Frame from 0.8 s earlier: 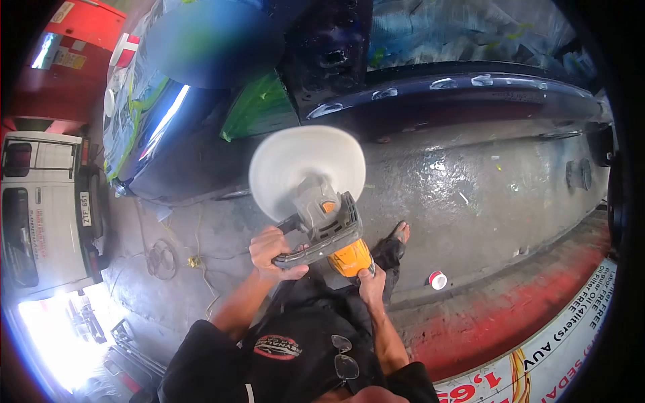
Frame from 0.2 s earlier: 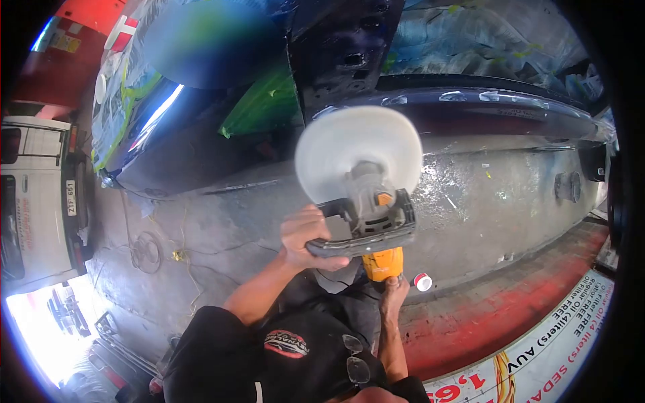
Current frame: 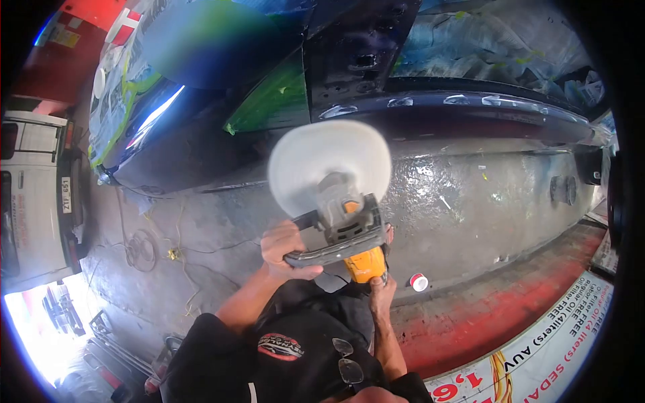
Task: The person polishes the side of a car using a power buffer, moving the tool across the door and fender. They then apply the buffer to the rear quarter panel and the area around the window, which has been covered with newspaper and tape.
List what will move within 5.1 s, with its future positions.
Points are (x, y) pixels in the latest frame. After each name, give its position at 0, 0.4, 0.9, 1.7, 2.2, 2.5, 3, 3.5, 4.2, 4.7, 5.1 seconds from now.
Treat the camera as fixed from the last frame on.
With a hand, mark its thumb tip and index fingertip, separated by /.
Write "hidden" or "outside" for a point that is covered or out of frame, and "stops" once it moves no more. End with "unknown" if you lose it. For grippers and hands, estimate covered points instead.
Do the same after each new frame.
yellow and grey power buffer with white pad: (345, 209) (343, 210) (435, 192) (373, 203) (501, 181) (495, 181) (355, 191) (507, 177) (502, 170) (484, 170) (547, 171)
left hand: (327, 267)/(300, 253) (352, 268)/(325, 256) (454, 246)/(429, 230) (394, 259)/(370, 252) (532, 226)/(519, 212) (522, 225)/(513, 213) (386, 261)/(361, 249) (540, 221)/(528, 204) (532, 218)/(516, 203) (518, 229)/(498, 213) (568, 204)/(556, 190)
right hand: (377, 277)/(371, 274) (358, 264)/(352, 260) (414, 251)/(396, 238) (378, 255)/(361, 252) (468, 233)/(448, 222) (468, 237)/(450, 229) (357, 246)/(341, 245) (466, 236)/(447, 226) (484, 240)/(463, 245) (470, 241)/(453, 243) (525, 235)/(501, 230)

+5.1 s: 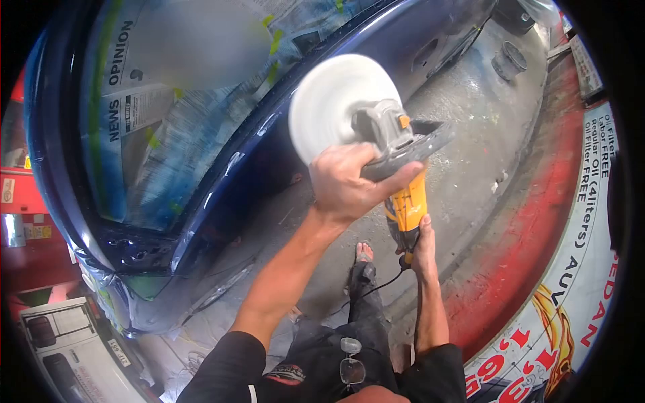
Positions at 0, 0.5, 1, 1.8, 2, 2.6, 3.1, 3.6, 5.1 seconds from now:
yellow and grey power buffer with white pad: (383, 133) (280, 236) (370, 165) (323, 212) (371, 162) (251, 279) (346, 180) (276, 263) (307, 221)
left hand: (415, 169)/(374, 175) (315, 292)/(287, 294) (412, 204)/(376, 208) (358, 256)/(329, 260) (415, 201)/(376, 205) (255, 333)/(237, 328) (335, 244)/(303, 245) (260, 323)/(248, 319) (301, 297)/(273, 289)
right hand: (427, 216)/(399, 226) (324, 280)/(313, 284) (386, 232)/(361, 237) (347, 264)/(330, 265) (387, 230)/(363, 235) (317, 310)/(327, 310) (411, 251)/(407, 259) (347, 305)/(360, 295) (371, 274)/(354, 271)

